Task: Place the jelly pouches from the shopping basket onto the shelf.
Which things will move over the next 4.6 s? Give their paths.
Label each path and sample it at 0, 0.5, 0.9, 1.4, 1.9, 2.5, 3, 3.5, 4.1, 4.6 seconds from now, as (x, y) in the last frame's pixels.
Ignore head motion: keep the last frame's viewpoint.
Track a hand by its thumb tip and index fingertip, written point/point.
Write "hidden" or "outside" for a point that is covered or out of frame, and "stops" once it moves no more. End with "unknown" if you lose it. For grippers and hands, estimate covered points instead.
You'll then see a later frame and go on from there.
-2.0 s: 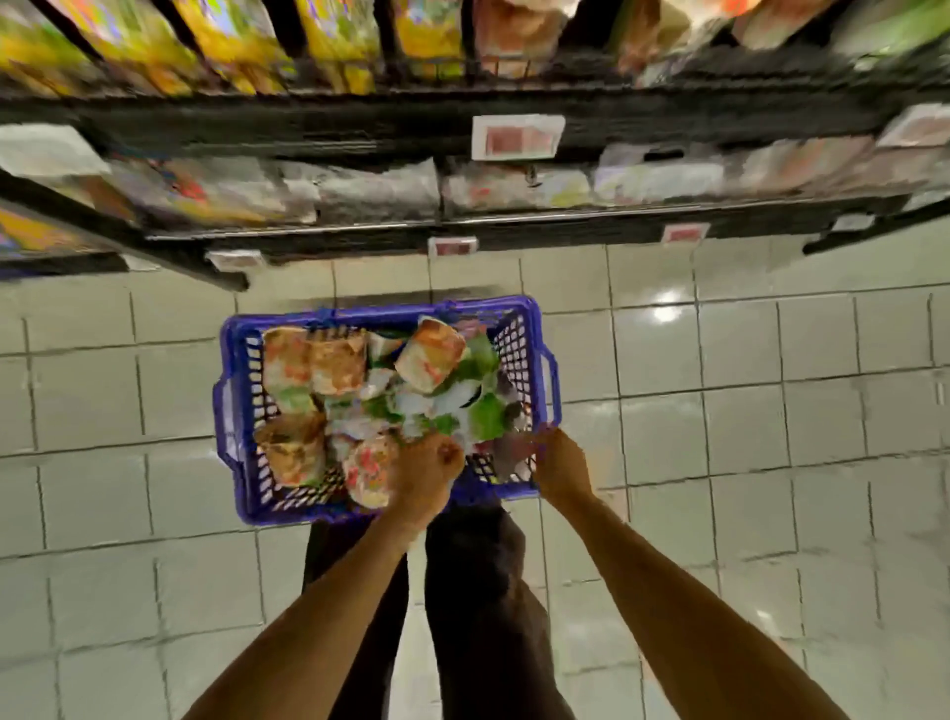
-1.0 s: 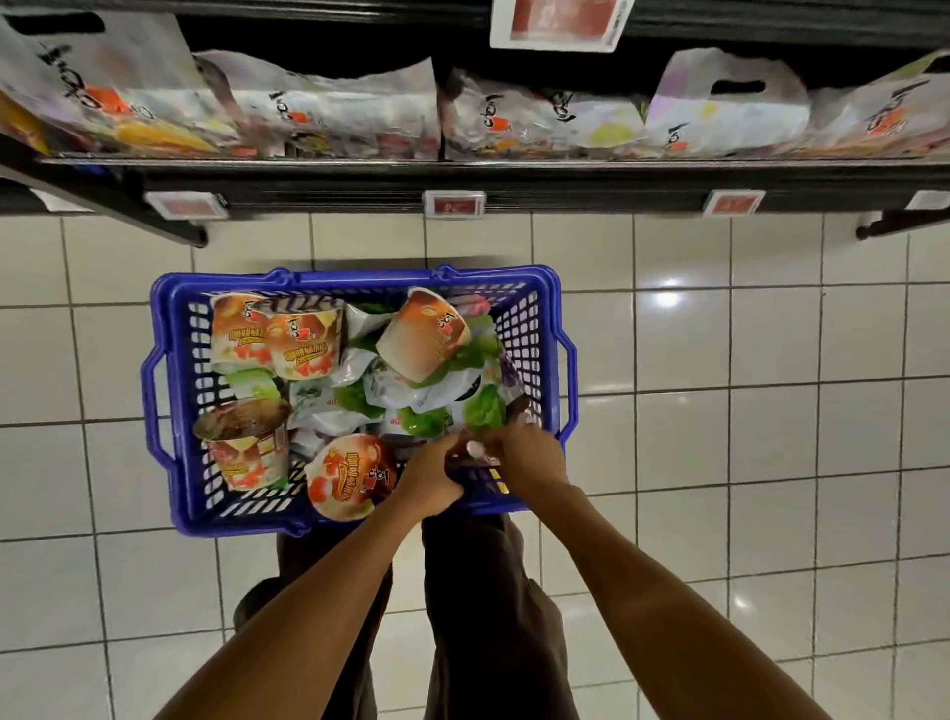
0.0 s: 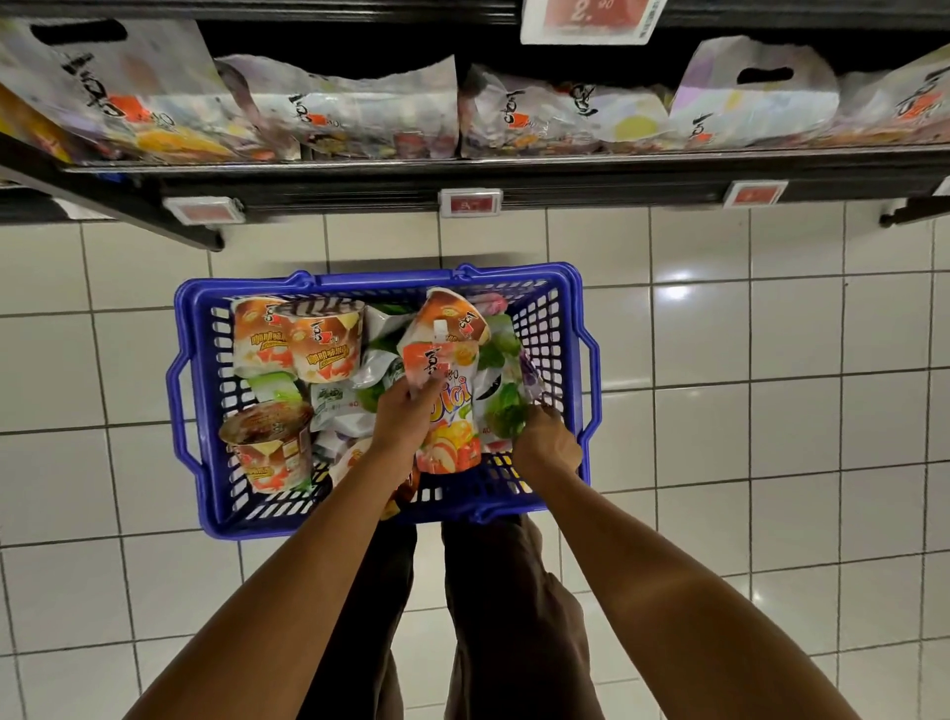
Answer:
orange spouted jelly pouch: (444, 405) (447, 409) (430, 405) (431, 405) (410, 406) hidden hidden hidden hidden hidden
left hand: (441, 371)/(445, 378) (447, 377)/(449, 389) (432, 376)/(431, 374) (431, 381)/(429, 374) (401, 359)/(408, 372) unknown
right hand: (526, 438)/(532, 414) (534, 425)/(532, 410) (477, 390)/(464, 389) (477, 388)/(508, 348) (489, 331)/(482, 342) unknown

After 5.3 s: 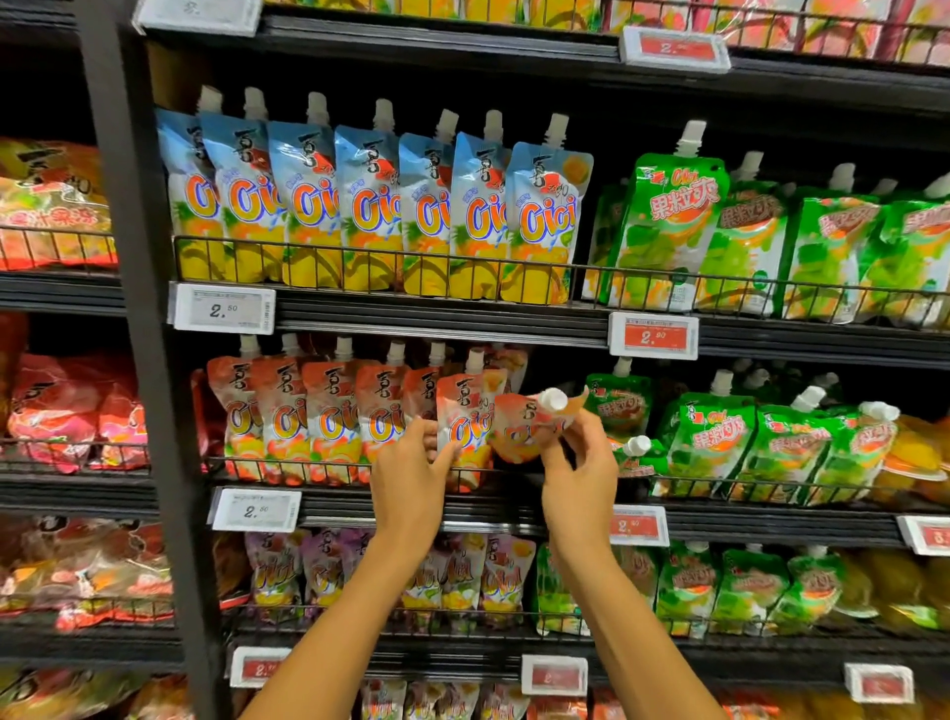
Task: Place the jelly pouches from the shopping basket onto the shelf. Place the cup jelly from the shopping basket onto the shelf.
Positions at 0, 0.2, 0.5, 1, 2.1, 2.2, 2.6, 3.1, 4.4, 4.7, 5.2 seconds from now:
right hand: (546, 429)/(546, 404) (546, 419)/(544, 400) (548, 438)/(544, 435) (543, 461)/(555, 420) outside outside outside outside unknown

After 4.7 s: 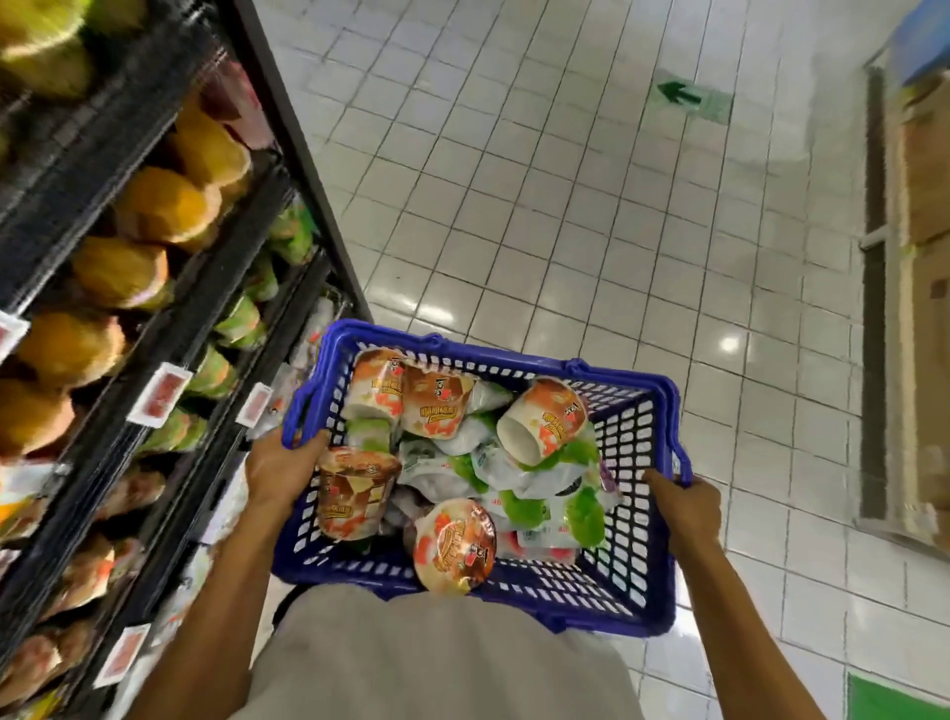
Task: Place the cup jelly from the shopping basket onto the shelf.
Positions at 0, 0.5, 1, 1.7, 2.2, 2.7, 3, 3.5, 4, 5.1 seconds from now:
blue shopping basket: (482, 475) (532, 232) (546, 36) outside (374, 19) (379, 118) (381, 134) (375, 116) stops
orange jelly cup: (355, 493) (355, 493) (355, 493) (355, 493) (355, 493) (355, 493) (355, 493) (355, 493) (422, 214) outside
orange jelly cup: (454, 546) (454, 546) (454, 546) (454, 546) (454, 546) (454, 546) (454, 546) (454, 546) (421, 178) outside
left hand: (326, 435)/(315, 440) (395, 236)/(387, 245) (410, 128)/(405, 145) (371, 80)/(372, 90) (414, 159)/(425, 156) (414, 223)/(423, 220) (420, 234)/(427, 235) (435, 202)/(436, 209) (418, 199)/(429, 229) outside
right hand: (645, 474)/(659, 487) (663, 288)/(671, 301) (641, 74)/(654, 87) outside (367, 42)/(375, 33) (368, 126)/(370, 118) (369, 139)/(372, 129) (413, 160)/(392, 159) (430, 176)/(404, 174) outside

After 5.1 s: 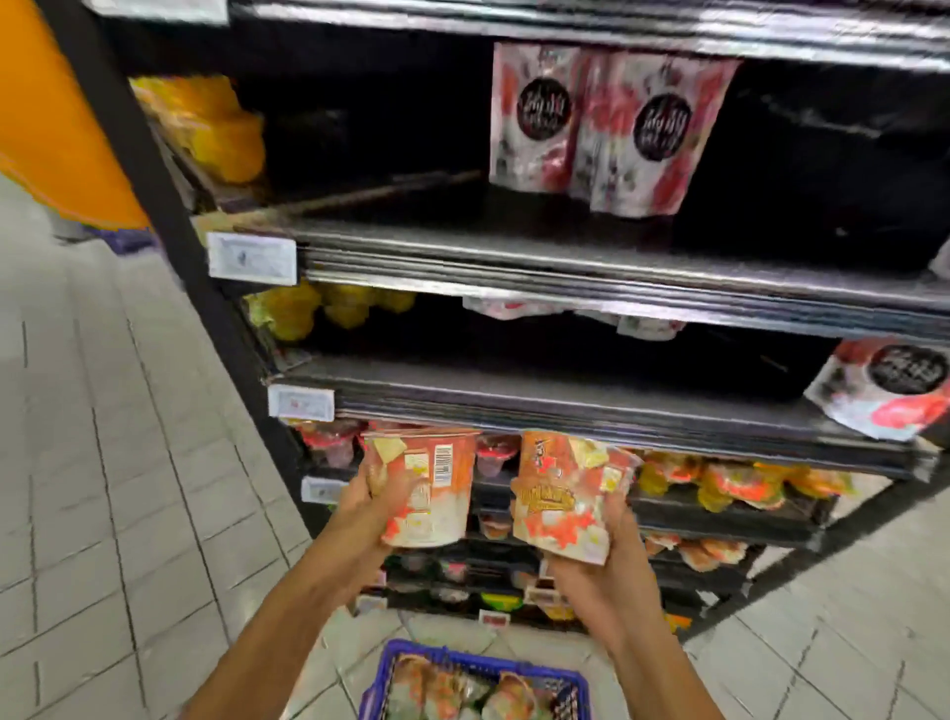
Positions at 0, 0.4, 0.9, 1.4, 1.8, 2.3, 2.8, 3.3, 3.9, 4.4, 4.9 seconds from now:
orange jelly cup: (422, 484) (307, 219) outside hidden hidden hidden hidden hidden hidden hidden hidden
orange jelly cup: (570, 494) (549, 260) outside hidden hidden hidden hidden hidden hidden hidden hidden
left hand: (427, 470)/(424, 448) (317, 285)/(326, 201) outside unknown
right hand: (590, 486)/(558, 464) (597, 223)/(537, 234) outside unknown

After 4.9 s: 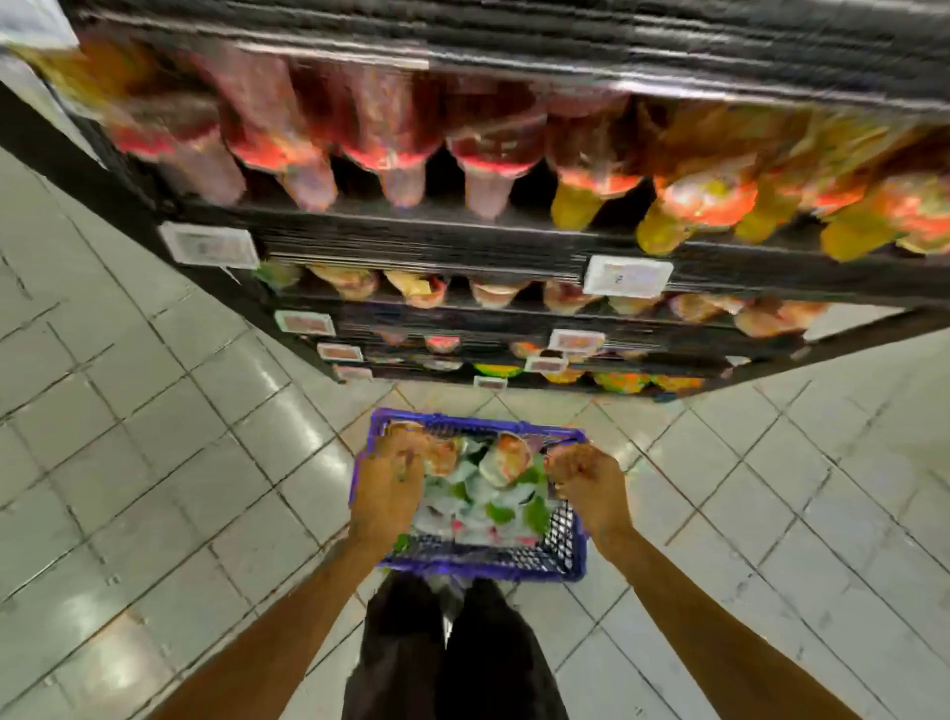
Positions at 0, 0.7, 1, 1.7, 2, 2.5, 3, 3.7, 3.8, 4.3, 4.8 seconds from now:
orange jelly cup: (438, 454) (440, 448) (446, 448) (427, 395) (421, 193) hidden hidden hidden hidden hidden hidden
orange jelly cup: (505, 459) (504, 458) (506, 459) (555, 414) (825, 147) hidden hidden hidden hidden hidden hidden
left hand: (421, 451)/(427, 451) (453, 461)/(424, 445) (463, 458)/(428, 438) (432, 412)/(429, 398) (404, 240)/(417, 197) unknown
right hand: (558, 469)/(549, 472) (502, 448)/(512, 466) (499, 451)/(509, 464) (545, 416)/(544, 413) (836, 150)/(736, 124) unknown

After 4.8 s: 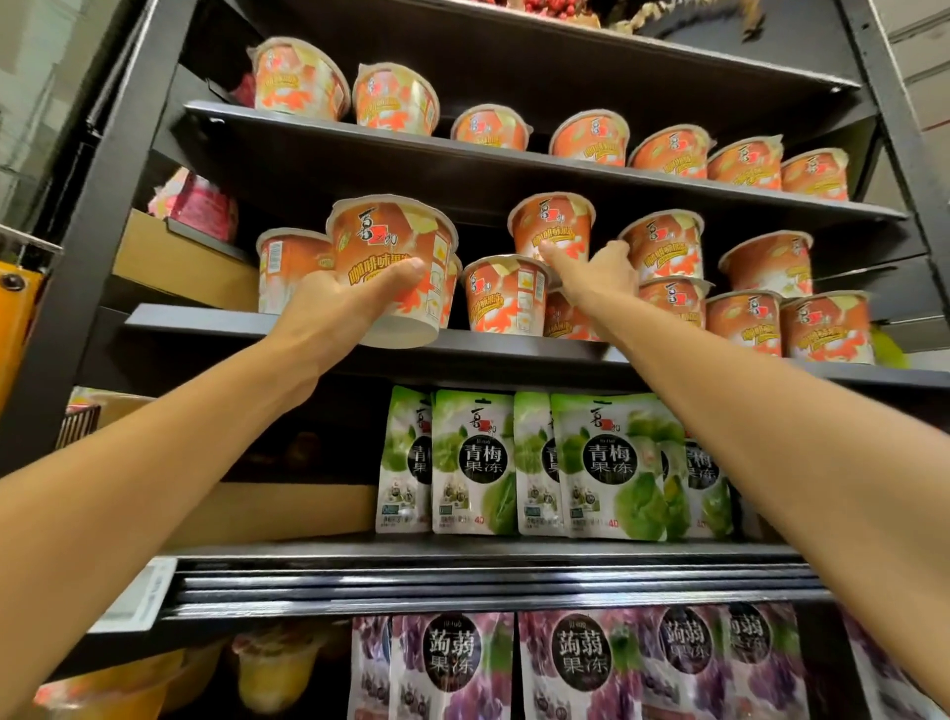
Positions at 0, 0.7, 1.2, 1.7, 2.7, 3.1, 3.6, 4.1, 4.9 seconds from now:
orange jelly cup: (392, 270) (484, 188) (461, 213) stops
left hand: (422, 261)/(404, 282) (517, 184)/(429, 191) (484, 222)/(404, 230) (475, 319)/(465, 289) unknown
right hand: (546, 242)/(598, 254) (562, 300)/(566, 335) (566, 298)/(566, 335) (564, 313)/(560, 333) unknown

